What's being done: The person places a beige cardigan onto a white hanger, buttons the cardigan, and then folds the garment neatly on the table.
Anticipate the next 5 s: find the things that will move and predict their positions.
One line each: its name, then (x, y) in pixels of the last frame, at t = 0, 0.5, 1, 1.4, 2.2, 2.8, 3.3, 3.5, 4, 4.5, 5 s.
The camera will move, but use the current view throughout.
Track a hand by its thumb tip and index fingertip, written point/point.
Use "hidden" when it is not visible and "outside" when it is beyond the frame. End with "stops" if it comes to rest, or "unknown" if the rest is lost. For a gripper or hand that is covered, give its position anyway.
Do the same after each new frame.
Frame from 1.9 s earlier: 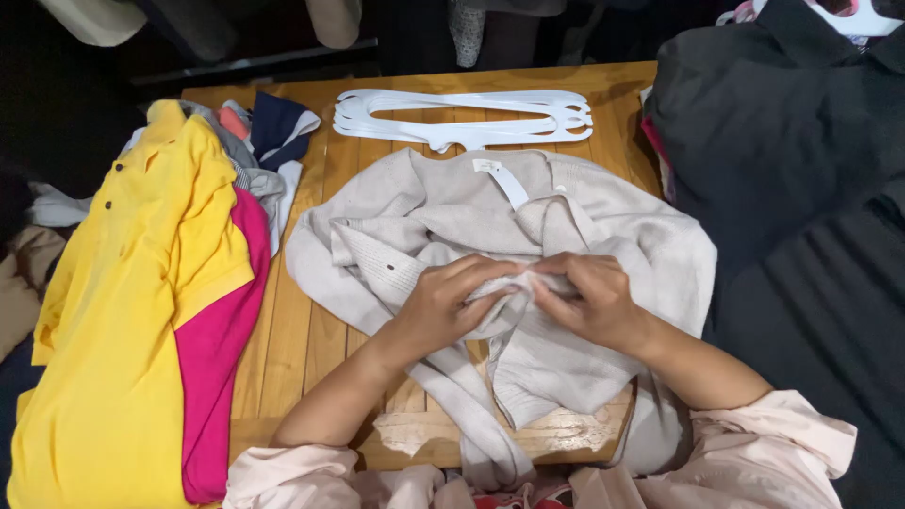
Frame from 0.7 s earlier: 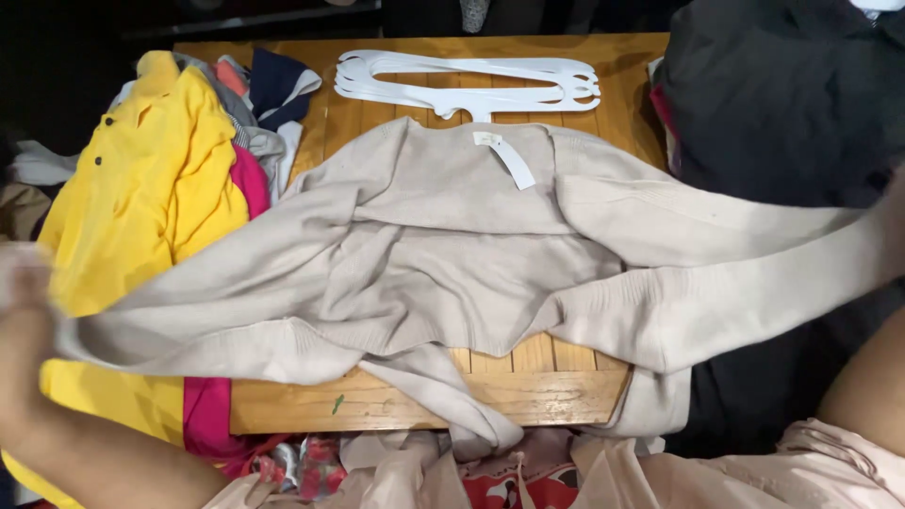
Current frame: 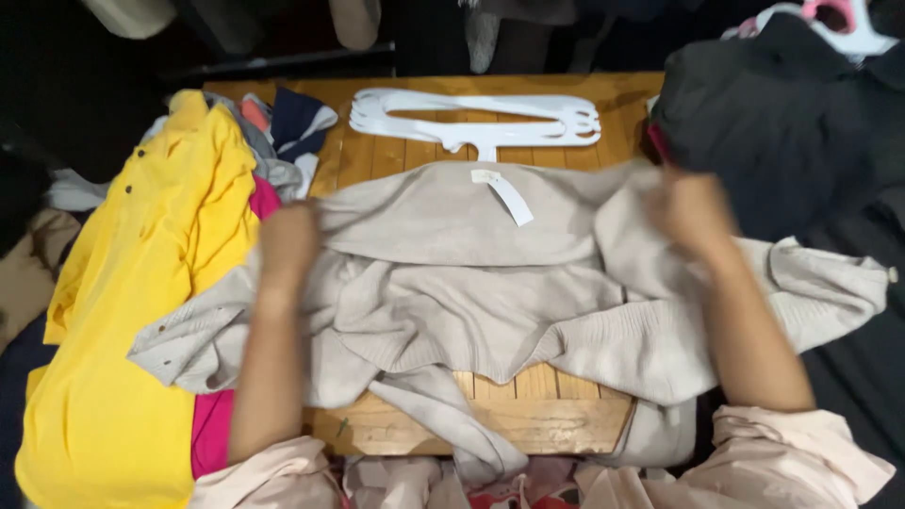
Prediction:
beige cardigan: (474, 283) (482, 297) (483, 305) (470, 298) (468, 297) (465, 290) (461, 294) (460, 300) (473, 308) (480, 272) (486, 282)
white plastic hanger: (477, 129) (477, 129) (477, 129) (472, 127) (476, 109) (508, 122) (514, 208) (509, 225) (514, 242) (548, 202) (536, 210)
left hand: (313, 217)/(315, 218) (413, 232)/(400, 205) (392, 225)/(397, 224) (402, 220)/(401, 217) (406, 222)/(401, 218) (320, 181)/(311, 163) (328, 177)/(325, 155) (368, 189)/(361, 167) (462, 231)/(475, 197) (370, 210)/(363, 148) (437, 211)/(382, 138)
right hand: (652, 199)/(656, 202) (554, 211)/(555, 179) (550, 221)/(552, 216) (472, 196)/(472, 179) (488, 167)/(482, 155) (623, 101)/(623, 108) (537, 146)/(535, 155) (532, 154)/(528, 162) (534, 146)/(528, 156) (647, 95)/(639, 117) (599, 120)/(591, 132)

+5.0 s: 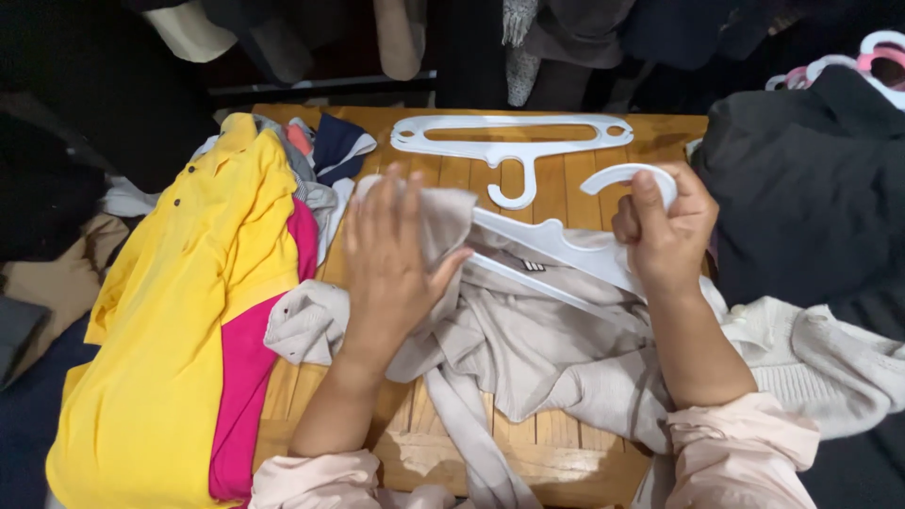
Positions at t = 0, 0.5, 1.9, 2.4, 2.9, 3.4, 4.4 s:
beige cardigan: (516, 325) (518, 334) (524, 313) (536, 313) (528, 317) (524, 312) (512, 298)
white plastic hanger: (573, 257) (548, 286) (505, 173) (523, 223) (519, 195) (497, 201) (543, 151)
left hand: (470, 249)/(422, 176) (499, 273)/(517, 256) (402, 207)/(385, 210) (438, 231)/(420, 226) (429, 214)/(415, 213) (396, 210)/(378, 207) (379, 187)/(341, 139)
right hand: (641, 168)/(632, 180) (565, 209)/(561, 216) (607, 200)/(607, 195) (634, 157)/(634, 144) (618, 190)/(623, 148) (614, 195)/(626, 164) (628, 175)/(647, 167)

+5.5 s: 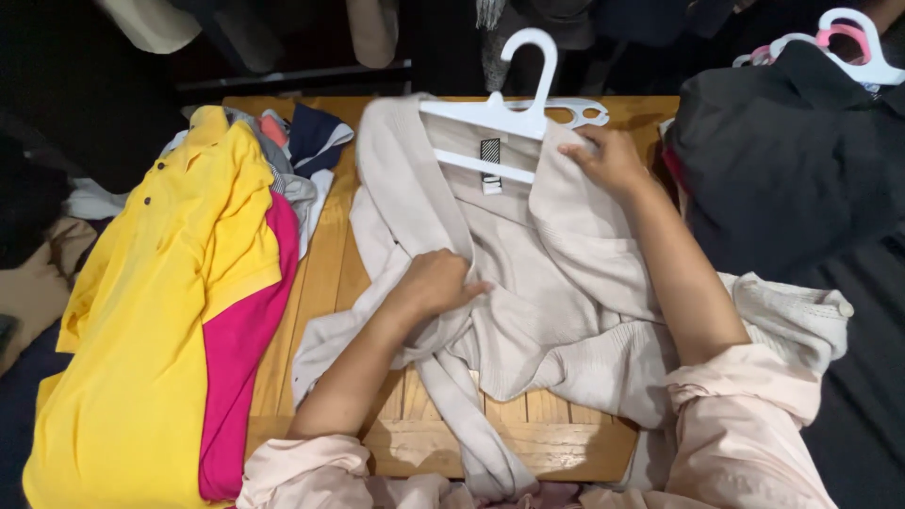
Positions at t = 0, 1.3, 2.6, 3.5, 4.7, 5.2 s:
white plastic hanger: (506, 127) (505, 154) stops
left hand: (487, 286)/(459, 279) (490, 258)/(489, 250) (502, 272)/(499, 264) (501, 271)/(499, 260) (493, 272)/(496, 263) (497, 258)/(501, 250)
right hand: (566, 146)/(569, 134) (506, 255)/(497, 238) (510, 285)/(507, 265) (509, 281)/(508, 269) (508, 275)/(506, 262) (511, 267)/(510, 252)

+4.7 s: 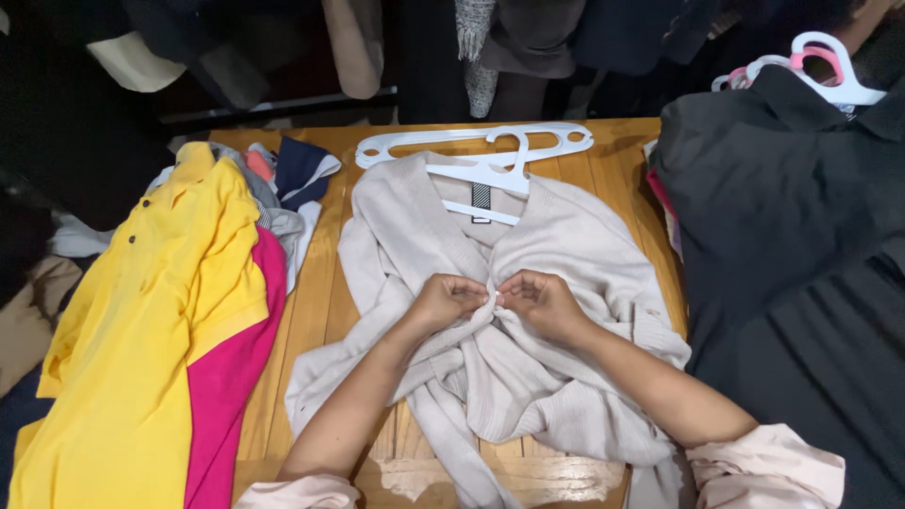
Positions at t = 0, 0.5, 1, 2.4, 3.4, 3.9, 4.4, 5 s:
left hand: (485, 300)/(488, 290) (488, 286)/(492, 277) (491, 291)/(490, 284) (490, 286)/(489, 282) (480, 303)/(477, 298) (461, 333)/(459, 323) (492, 386)/(482, 377) (510, 369)/(504, 355)
right hand: (499, 303)/(497, 290) (503, 295)/(501, 280) (502, 293)/(502, 279) (503, 292)/(507, 283) (532, 334)/(538, 323) (588, 317)/(576, 301) (522, 390)/(515, 373) (519, 379)/(513, 366)

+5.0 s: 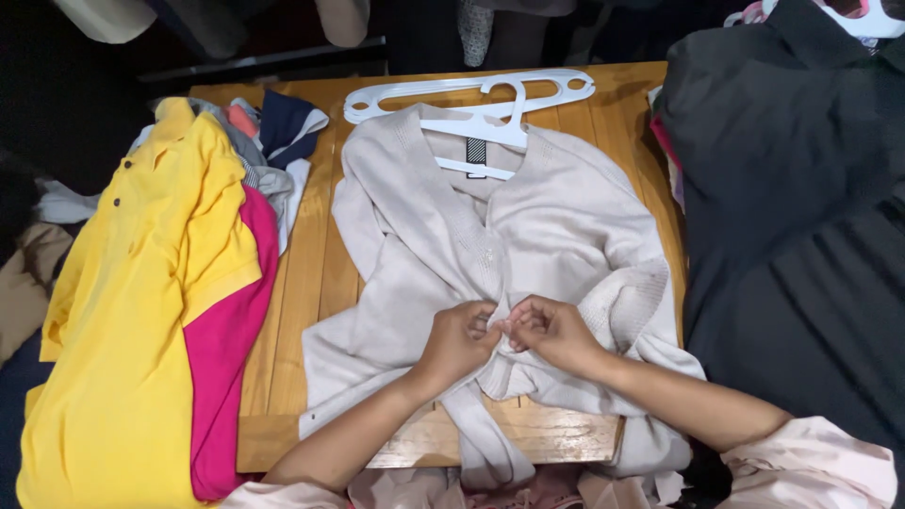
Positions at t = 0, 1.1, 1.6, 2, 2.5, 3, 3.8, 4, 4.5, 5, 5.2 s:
left hand: (504, 324)/(499, 310) (504, 325)/(501, 314) (504, 330)/(501, 321) (502, 327)/(503, 319) (502, 330)/(505, 326) (500, 327)/(502, 324) (492, 340)/(499, 319) (488, 334)/(493, 321) (459, 314)/(465, 303) (446, 214)/(452, 199) (484, 269)/(491, 249)
right hand: (514, 334)/(508, 321) (514, 323)/(510, 312) (511, 333)/(511, 322) (515, 331)/(523, 327) (519, 336)/(519, 321) (512, 330)/(505, 319) (540, 281)/(538, 268) (529, 296)/(518, 277) (586, 324)/(588, 308) (562, 218)/(560, 208) (508, 341)/(498, 322)

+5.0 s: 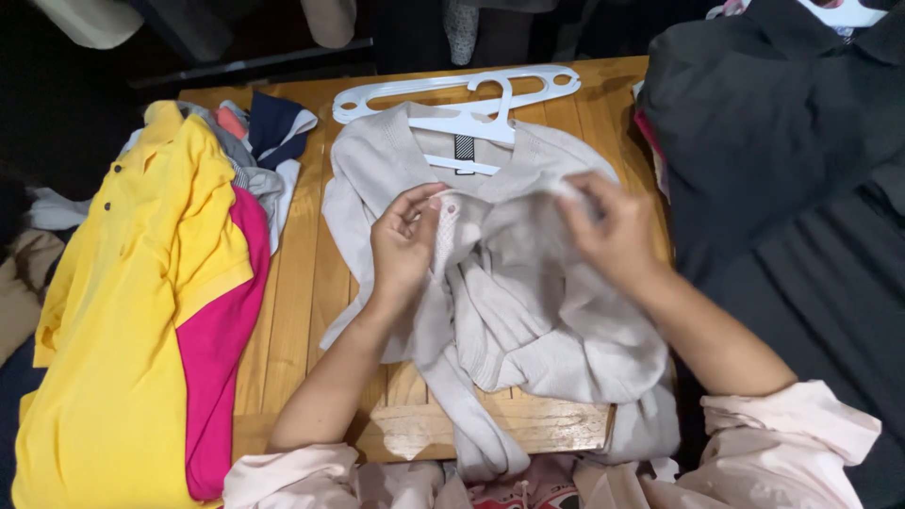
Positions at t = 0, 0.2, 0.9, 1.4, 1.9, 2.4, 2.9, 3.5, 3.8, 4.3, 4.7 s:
beige cardigan: (492, 262) (491, 260) (485, 263) (487, 233) stops
left hand: (437, 205)/(443, 190) (477, 260)/(483, 240) (498, 311)/(498, 294) (468, 231)/(466, 223) (469, 232)/(464, 224) (466, 228)/(471, 228) (475, 240)/(472, 230) (476, 236)/(474, 231) (477, 238)/(476, 233) (472, 234)/(469, 228) (472, 231)/(471, 228)
right hand: (552, 206)/(550, 196) (501, 329)/(491, 311) (481, 186)/(492, 176) (502, 133)/(503, 109) (483, 241)/(482, 232) (484, 230)/(483, 221) (486, 236)/(483, 223) (484, 236)/(496, 231) (484, 239)/(491, 228) stops

